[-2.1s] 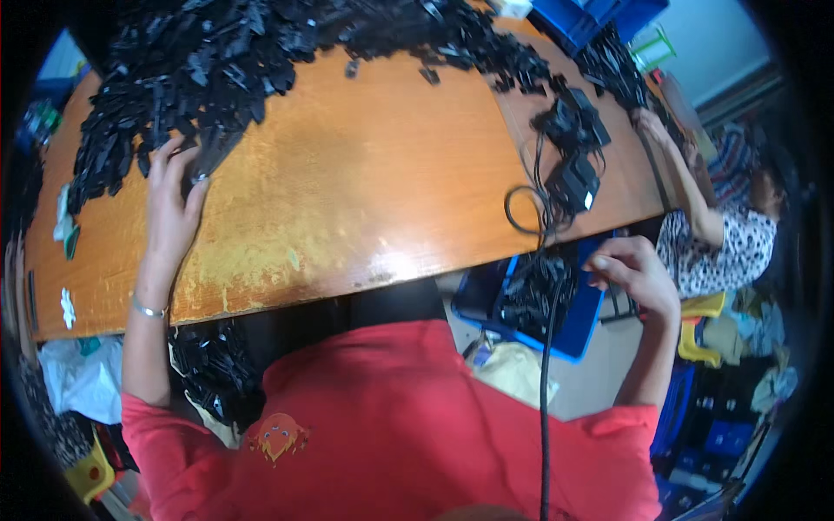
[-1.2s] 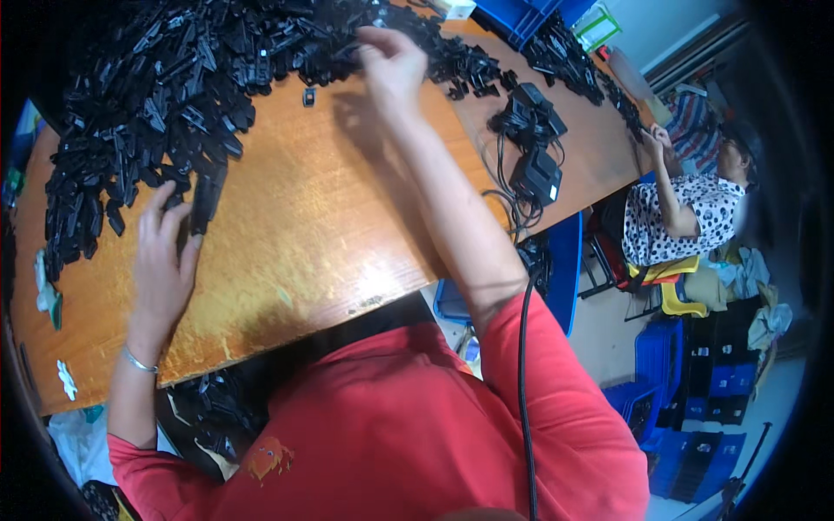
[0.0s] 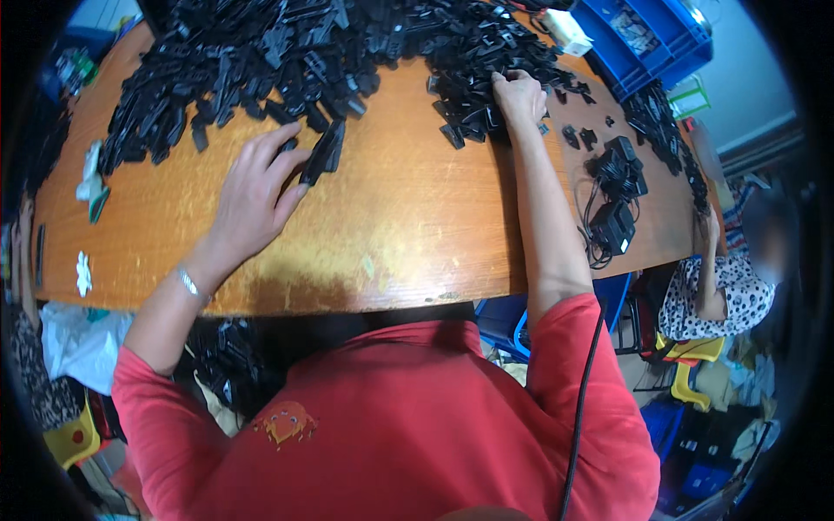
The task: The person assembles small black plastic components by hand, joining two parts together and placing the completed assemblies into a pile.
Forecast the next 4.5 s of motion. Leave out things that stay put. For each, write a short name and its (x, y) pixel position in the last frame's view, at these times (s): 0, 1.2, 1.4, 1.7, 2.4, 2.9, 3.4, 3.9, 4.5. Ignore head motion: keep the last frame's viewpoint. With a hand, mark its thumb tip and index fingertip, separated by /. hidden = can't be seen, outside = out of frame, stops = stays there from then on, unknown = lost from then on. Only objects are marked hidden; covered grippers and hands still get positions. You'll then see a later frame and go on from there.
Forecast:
long black plastic clip body: hidden hidden (285, 175) (289, 188) (323, 244) (310, 245) (310, 244) hidden hidden
small black plastic clip cap: hidden (397, 159) (384, 178) (381, 184) (371, 231) (336, 236) (323, 238) hidden hidden
small black plastic clip cap: hidden hidden hidden hidden hidden hidden hidden (386, 146) (407, 195)
left hand: (296, 186)/(300, 152) (286, 192)/(289, 167) (279, 192)/(273, 167) (277, 199)/(270, 192) (313, 261)/(308, 243) (305, 258)/(296, 242) (312, 256)/(301, 245) (269, 234)/(274, 206) (296, 220)/(284, 213)
right hand: (493, 77)/(507, 77) (416, 170)/(402, 157) (395, 179)/(388, 170) (393, 185)/(388, 179) (379, 229)/(374, 218) (347, 250)/(339, 226) (330, 248)/(328, 237) (385, 156)/(384, 139) (417, 187)/(405, 181)

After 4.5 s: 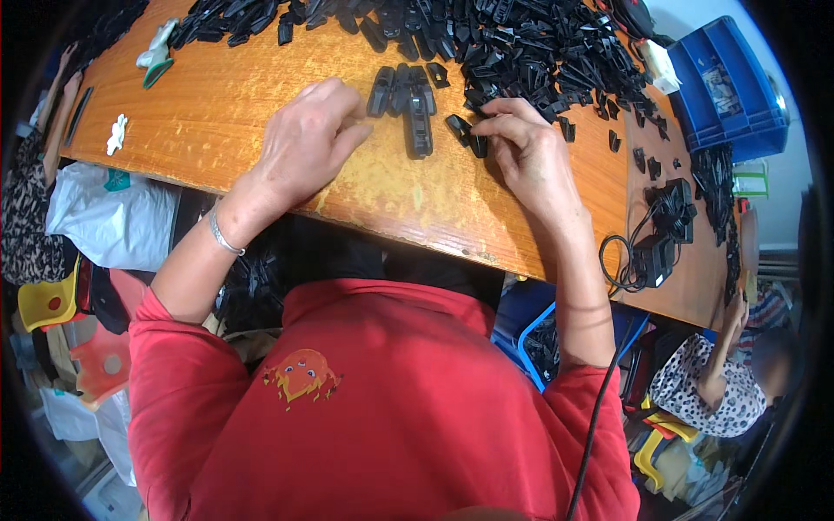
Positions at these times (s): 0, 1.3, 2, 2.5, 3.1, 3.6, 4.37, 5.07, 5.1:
long black plastic clip body: (380, 91) (357, 169) hidden hidden hidden hidden hidden hidden hidden
small black plastic clip cap: (478, 143) (384, 170) hidden hidden hidden hidden hidden hidden hidden
long black plastic clip body: (418, 128) (418, 128) (418, 134) (385, 138) (402, 164) (392, 162) hidden hidden hidden
small black plastic clip cap: (459, 128) (459, 128) (477, 134) (458, 166) (457, 165) (422, 164) hidden hidden hidden
long black plastic clip body: (400, 89) (400, 89) (400, 89) (400, 89) (400, 89) (400, 89) (398, 82) (402, 141) (402, 141)
small black plastic clip cap: hidden hidden hidden hidden hidden hidden (468, 94) (469, 124) (469, 124)
left hand: (360, 130)/(351, 118) (364, 182)/(361, 166) (407, 132)/(430, 116) (384, 153)/(376, 132) (383, 154)/(395, 136) (386, 170)/(380, 154) (391, 91)/(387, 66) (385, 145)/(391, 126) (385, 145)/(390, 126)
right hand: (491, 140)/(481, 129) (390, 182)/(396, 176) (469, 143)/(469, 121) (465, 182)/(467, 168) (459, 181)/(465, 165) (426, 176)/(430, 163) (471, 101)/(484, 92) (461, 139)/(478, 117) (460, 140)/(477, 117)

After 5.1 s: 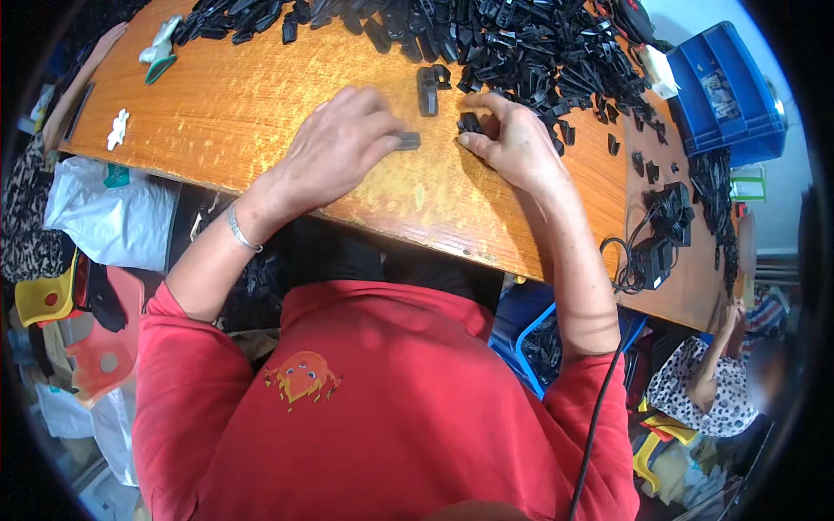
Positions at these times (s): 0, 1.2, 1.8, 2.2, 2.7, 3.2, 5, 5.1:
long black plastic clip body: (405, 139) (408, 147) (374, 138) (354, 152) hidden hidden hidden hidden
small black plastic clip cap: (470, 125) hidden (420, 137) (369, 156) hidden hidden hidden hidden
long black plastic clip body: (427, 91) (427, 91) (427, 91) (427, 91) (432, 95) (400, 128) hidden hidden
long black plastic clip body: hidden hidden hidden hidden hidden hidden (391, 73) (403, 85)
left hand: (388, 143)/(393, 125) (402, 161)/(400, 163) (370, 148)/(362, 135) (337, 158)/(333, 145) (438, 107)/(436, 84) (379, 133)/(375, 115) (366, 88)/(359, 68) (362, 95)/(359, 74)
right hand: (462, 140)/(478, 118) (421, 151)/(427, 146) (429, 151)/(428, 131) (378, 168)/(392, 164) (460, 147)/(465, 137) (457, 151)/(462, 144) (449, 122)/(452, 105) (432, 134)/(435, 117)

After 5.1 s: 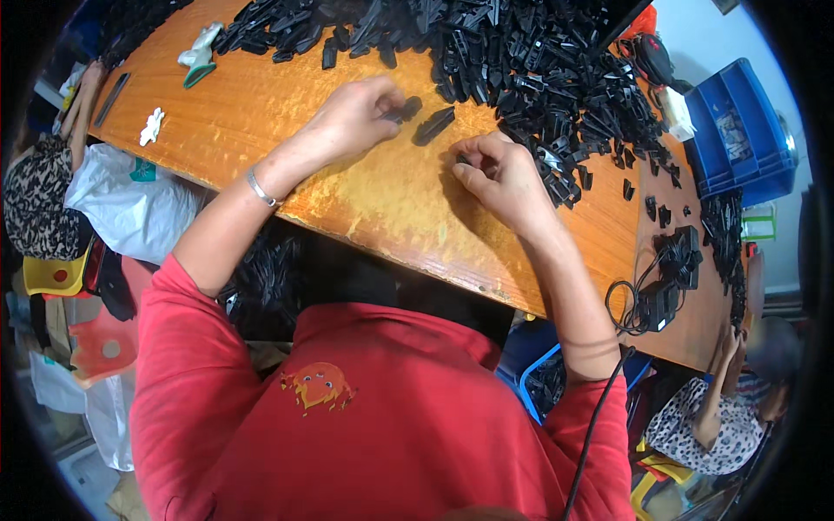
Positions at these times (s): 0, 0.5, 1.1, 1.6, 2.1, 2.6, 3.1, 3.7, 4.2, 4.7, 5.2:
long black plastic clip body: (404, 111) (388, 163) (379, 163) (322, 170) (263, 181) (263, 181) (263, 181) (263, 181) (263, 181) (263, 181) hidden
small black plastic clip cap: (467, 160) (438, 182) (393, 164) (355, 168) (315, 174) (276, 181) (276, 181) (276, 181) (276, 181) (276, 181) hidden
long black plastic clip body: (434, 125) (434, 125) (434, 125) (434, 125) (449, 141) (448, 160) (435, 193) (443, 195) (421, 183) (411, 172) (367, 196)
small black plastic clip cap: hidden hidden hidden (561, 187) (479, 181) (477, 188) (491, 186) (471, 185) (452, 184) (423, 174) (383, 196)
left hand: (395, 129)/(394, 108) (373, 170)/(379, 145) (374, 177)/(370, 164) (333, 140)/(342, 121) (430, 140)/(424, 130) (434, 194)/(446, 175) (416, 189)/(428, 175) (432, 208)/(424, 199) (408, 185)/(406, 163) (399, 183)/(398, 168) (433, 99)/(444, 85)
right hand: (459, 173)/(463, 156) (445, 197)/(449, 179) (400, 175)/(405, 169) (556, 195)/(564, 182) (496, 186)/(505, 184) (482, 198)/(483, 181) (496, 197)/(497, 189) (434, 221)/(448, 186) (456, 202)/(459, 182) (427, 187)/(430, 172) (524, 198)/(535, 188)

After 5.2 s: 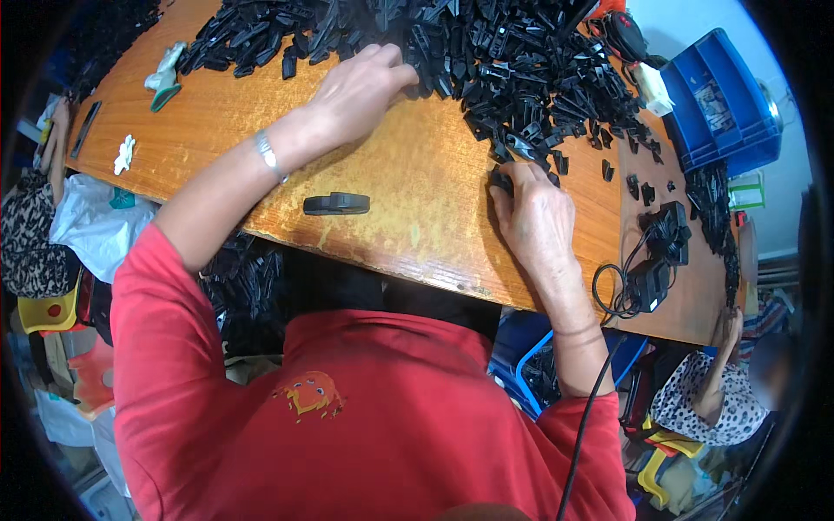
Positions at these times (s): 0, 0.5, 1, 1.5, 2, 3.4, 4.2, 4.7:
long black plastic clip body: (412, 86) (402, 89) (399, 138) (388, 137) (383, 136) (367, 193) stops
small black plastic clip cap: (500, 180) (436, 179) (434, 183) (444, 183) (416, 136) (381, 203) stops
long black plastic clip body: hidden hidden hidden hidden hidden (403, 135) (416, 153) (410, 147)
small black plastic clip cap: hidden hidden hidden hidden hidden (458, 163) (446, 156) (422, 150)
left hand: (397, 96)/(407, 81) (397, 89)/(406, 73) (405, 128)/(401, 122) (374, 139)/(372, 121) (376, 141)/(371, 128) (416, 118)/(423, 109) (391, 149)/(397, 134) (399, 154)/(395, 139)
right hand: (497, 188)/(508, 178) (475, 168)/(480, 146) (442, 193)/(437, 178) (445, 190)/(444, 175) (419, 155)/(424, 136) (457, 170)/(458, 150) (443, 171)/(454, 155) (421, 160)/(428, 151)

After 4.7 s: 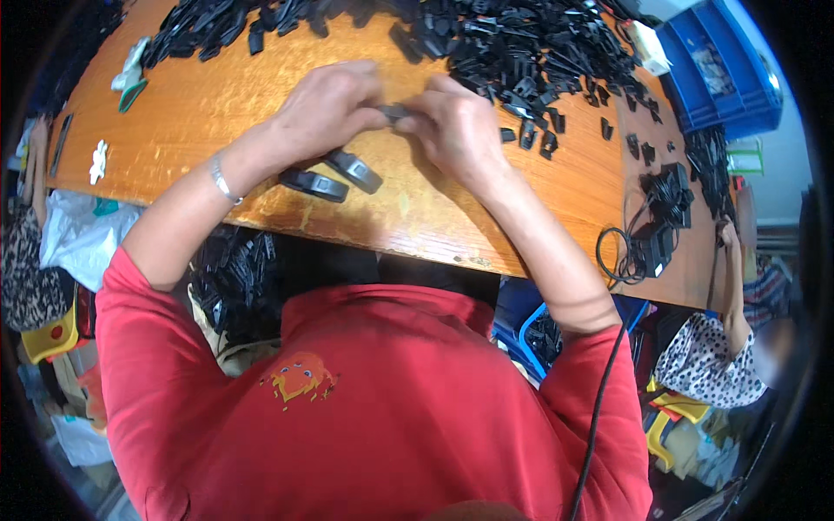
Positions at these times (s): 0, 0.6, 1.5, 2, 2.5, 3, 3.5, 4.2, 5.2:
long black plastic clip body: (390, 113) (344, 146) stops
small black plastic clip cap: (404, 115) (363, 154) stops
long black plastic clip body: hidden (411, 49) (384, 82) (377, 91) (372, 104) (361, 104) (359, 132) stops
small black plastic clip cap: hidden (497, 141) (457, 134) (430, 123) (409, 106) (374, 104) (376, 139) stops
long black plastic clip body: (405, 43) (405, 43) (405, 43) (405, 43) (405, 43) (405, 43) (419, 52) (394, 96) (376, 125)
small black plastic clip cap: hidden hidden hidden hidden hidden hidden (478, 95) (464, 126) (394, 129)
left hand: (379, 121)/(374, 106) (398, 48)/(409, 34) (371, 82)/(402, 70) (376, 92)/(380, 77) (358, 105)/(359, 84) (346, 108)/(351, 95) (407, 50)/(425, 35) (382, 95)/(382, 77) (351, 98)/(370, 84)
right hand: (404, 126)/(411, 115) (503, 151)/(494, 135) (459, 152)/(465, 130) (434, 140)/(436, 122) (411, 121)/(419, 104) (375, 116)/(385, 107) (478, 104)/(488, 87) (468, 131)/(475, 120) (425, 123)/(429, 106)

